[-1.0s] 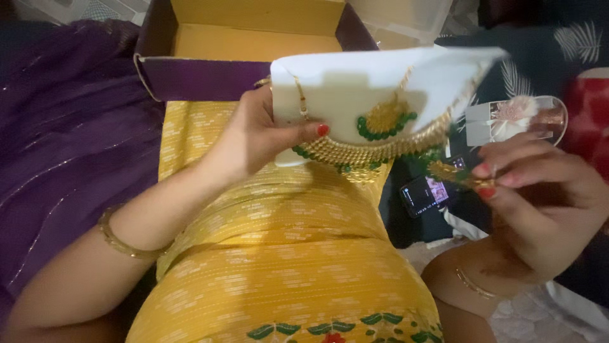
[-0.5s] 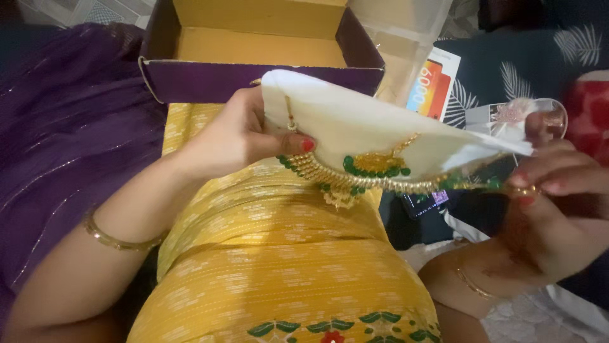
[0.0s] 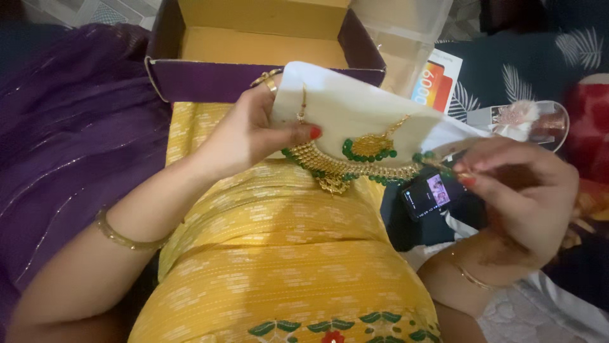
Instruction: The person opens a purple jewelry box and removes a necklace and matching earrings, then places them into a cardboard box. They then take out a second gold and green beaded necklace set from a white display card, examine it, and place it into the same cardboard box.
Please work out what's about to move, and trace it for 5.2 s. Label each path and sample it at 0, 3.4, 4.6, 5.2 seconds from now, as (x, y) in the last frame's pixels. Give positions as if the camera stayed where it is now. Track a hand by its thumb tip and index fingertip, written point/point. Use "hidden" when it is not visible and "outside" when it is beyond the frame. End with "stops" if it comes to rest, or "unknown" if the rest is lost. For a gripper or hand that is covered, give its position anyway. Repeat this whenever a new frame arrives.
white display card with gold and green necklace set: (369, 131) (351, 112) (352, 100) (345, 107)
gold earring with green beads: (436, 164) (389, 168) (397, 156) (361, 146)
left hand: (315, 135)/(320, 108) (347, 46)/(361, 14) (308, 68)/(316, 24) (295, 100)/(312, 86)
right hand: (469, 183)/(482, 174) (435, 175)/(434, 167) (433, 160)/(438, 150) (390, 151)/(392, 136)

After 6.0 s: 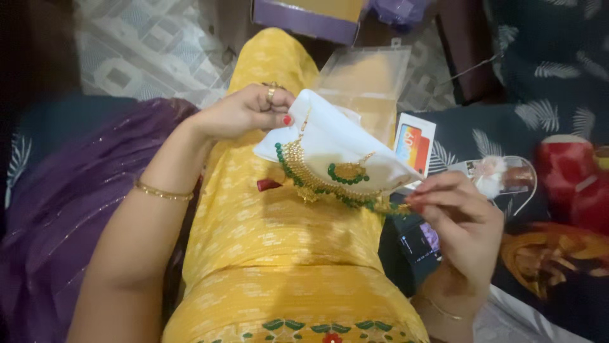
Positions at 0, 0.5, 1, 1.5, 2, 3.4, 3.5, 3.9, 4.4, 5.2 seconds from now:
white display card with gold and green necklace set: (338, 152) (330, 150) (326, 151) (327, 144) (334, 139) (320, 156) (324, 159) (321, 152) (327, 134) (300, 70)
gold earring with green beads: (390, 208) (389, 201) (395, 208) (276, 169) (278, 170) (267, 165) (259, 166) (259, 162) (260, 147) (249, 74)
left hand: (291, 122)/(301, 123) (283, 115)/(298, 110) (276, 124)/(291, 126) (279, 142)/(295, 143) (285, 144)/(298, 144) (271, 153)/(287, 136) (271, 158)/(282, 141) (265, 160)/(275, 149) (267, 134)/(284, 110) unknown
right hand: (422, 209)/(422, 200) (417, 203)/(413, 193) (417, 209)/(416, 197) (286, 166)/(285, 158) (293, 155)/(305, 158) (381, 163)/(397, 143) (377, 172)/(387, 148) (378, 162)/(378, 160) (390, 136)/(389, 135) (366, 55)/(365, 48)

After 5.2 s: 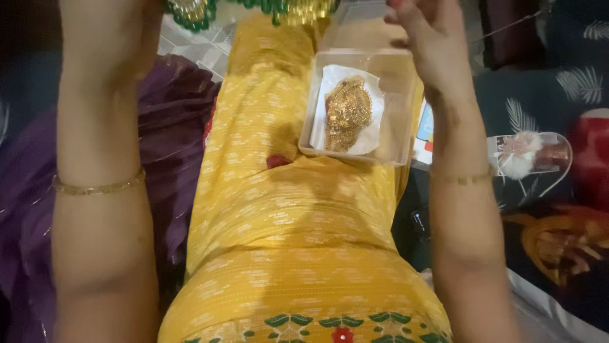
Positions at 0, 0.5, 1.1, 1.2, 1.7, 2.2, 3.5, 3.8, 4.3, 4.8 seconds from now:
white display card with gold and green necklace set: (315, 27) outside outside outside outside (374, 32) (385, 43) (338, 30) (314, 26) (323, 30)
gold earring with green beads: (250, 36) outside outside outside outside (286, 47) (309, 69) (252, 47) (230, 61) (238, 66)
clear plastic hinged box holding gold jewelry: (362, 91) (362, 91) (342, 91) (344, 95) (323, 100) (300, 125) (290, 141) stops
small box with fluffy flower headband: (525, 155) (525, 155) (525, 155) (525, 155) (525, 155) (525, 155) (505, 109) (476, 90) (457, 115) (503, 89)
right hand: (403, 4)/outside (363, 21)/(369, 0) (381, 106)/(401, 72) (388, 105)/(402, 73) (376, 97)/(374, 78) (363, 125)/(368, 112) (452, 136)/(459, 128) (413, 145)/(414, 142) (401, 144)/(403, 135) (426, 113)/(469, 84)

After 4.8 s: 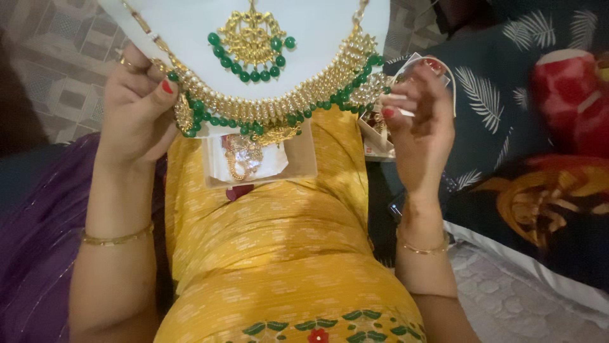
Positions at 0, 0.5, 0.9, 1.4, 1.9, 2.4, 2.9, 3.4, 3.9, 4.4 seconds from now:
white display card with gold and green necklace set: (255, 59) (253, 61) (245, 67) (250, 75) (261, 84) (262, 73) (260, 61) (275, 58) (287, 60) (273, 55)
gold earring with green beads: (186, 112) (185, 118) (180, 122) (177, 126) (181, 128) (184, 120) (186, 111) (198, 110) (202, 109) (186, 104)
left hand: (175, 85)/(172, 44) (173, 90)/(171, 59) (168, 94)/(168, 57) (163, 95)/(164, 52) (173, 102)/(174, 59) (174, 94)/(172, 53) (176, 88)/(167, 52) (192, 85)/(186, 46) (192, 78)/(197, 58) (172, 64)/(173, 49)
right hand: (377, 107)/(409, 71) (355, 100)/(405, 60) (331, 117)/(388, 67) (390, 94)/(361, 86) (371, 103)/(362, 82) (379, 85)/(368, 64) (370, 84)/(382, 58) (367, 81)/(381, 49) (369, 75)/(383, 42) (390, 64)/(382, 47)

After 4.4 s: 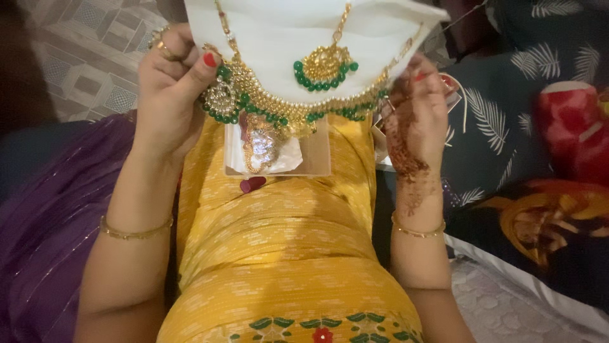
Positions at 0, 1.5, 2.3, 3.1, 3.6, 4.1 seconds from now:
white display card with gold and green necklace set: (306, 59) outside (256, 4) (323, 72) (302, 91) (286, 87)
gold earring with green beads: (220, 97) (172, 56) (195, 58) (256, 100) hidden hidden
clear plastic hinged box holding gold jewelry: (277, 151) (323, 53) (290, 135) (275, 149) stops
left hand: (213, 58)/(214, 45) (142, 5)/outside (179, 17)/(181, 3) (257, 71)/(264, 57) (212, 94)/(214, 90) (182, 85)/(190, 98)
right hand: (413, 78)/(406, 61) (364, 57)/(367, 32) (330, 133)/(333, 109) (389, 105)/(407, 76) (392, 93)/(389, 96) (392, 123)/(382, 134)

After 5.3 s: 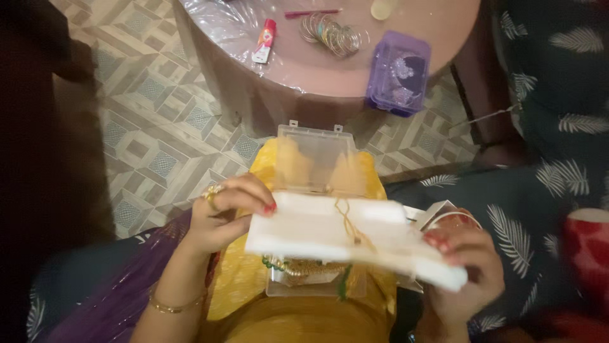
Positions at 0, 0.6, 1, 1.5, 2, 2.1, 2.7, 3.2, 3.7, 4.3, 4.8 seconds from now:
white display card with gold and green necklace set: (343, 236) (344, 204) (334, 195) (333, 191) (319, 244) (315, 246) (313, 270) (316, 286) (305, 294) (307, 289) (305, 286)
gold earring with green beads: hidden (274, 220) (264, 213) (264, 216) (261, 273) (255, 271) (250, 285) (258, 291) (263, 311) (265, 304) (264, 300)
left hand: (264, 218)/(265, 214) (283, 190)/(288, 175) (272, 180)/(278, 170) (269, 175)/(277, 169) (276, 207)/(289, 192) (276, 215)/(286, 201) (268, 256)/(276, 233) (280, 256)/(294, 235) (270, 250)/(279, 243) (278, 248)/(280, 240) (272, 248)/(280, 233)
right hand: (435, 256)/(443, 257) (410, 206)/(416, 192) (392, 202)/(398, 173) (373, 218)/(386, 180) (366, 258)/(374, 215) (360, 261)/(367, 220) (356, 273)/(373, 238) (360, 295)/(353, 283) (291, 266)/(282, 252) (292, 282)/(287, 260) (293, 275)/(288, 255)

